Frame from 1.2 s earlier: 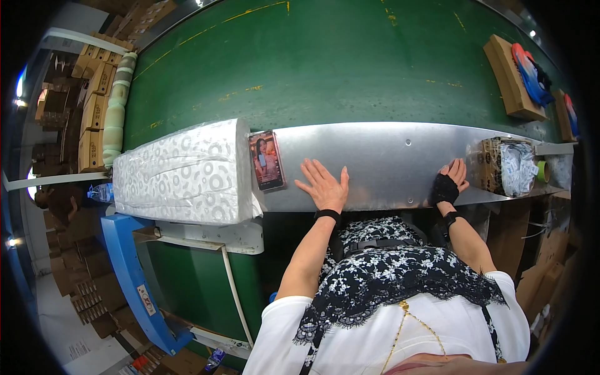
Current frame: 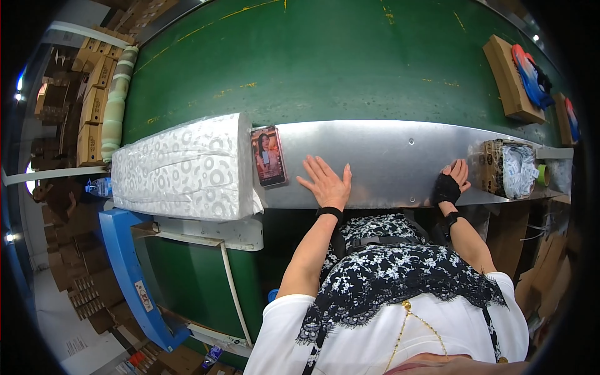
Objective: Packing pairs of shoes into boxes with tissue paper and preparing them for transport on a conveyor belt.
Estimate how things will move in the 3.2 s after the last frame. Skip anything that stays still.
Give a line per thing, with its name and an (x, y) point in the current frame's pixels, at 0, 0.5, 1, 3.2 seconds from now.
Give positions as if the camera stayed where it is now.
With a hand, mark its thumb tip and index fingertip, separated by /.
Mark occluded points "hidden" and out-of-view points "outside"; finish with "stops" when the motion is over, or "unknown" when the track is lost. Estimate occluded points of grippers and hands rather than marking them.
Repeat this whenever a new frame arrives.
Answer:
right hand: (450, 168)/(459, 160) (450, 168)/(459, 160) (450, 169)/(459, 160) (537, 129)/(530, 129)

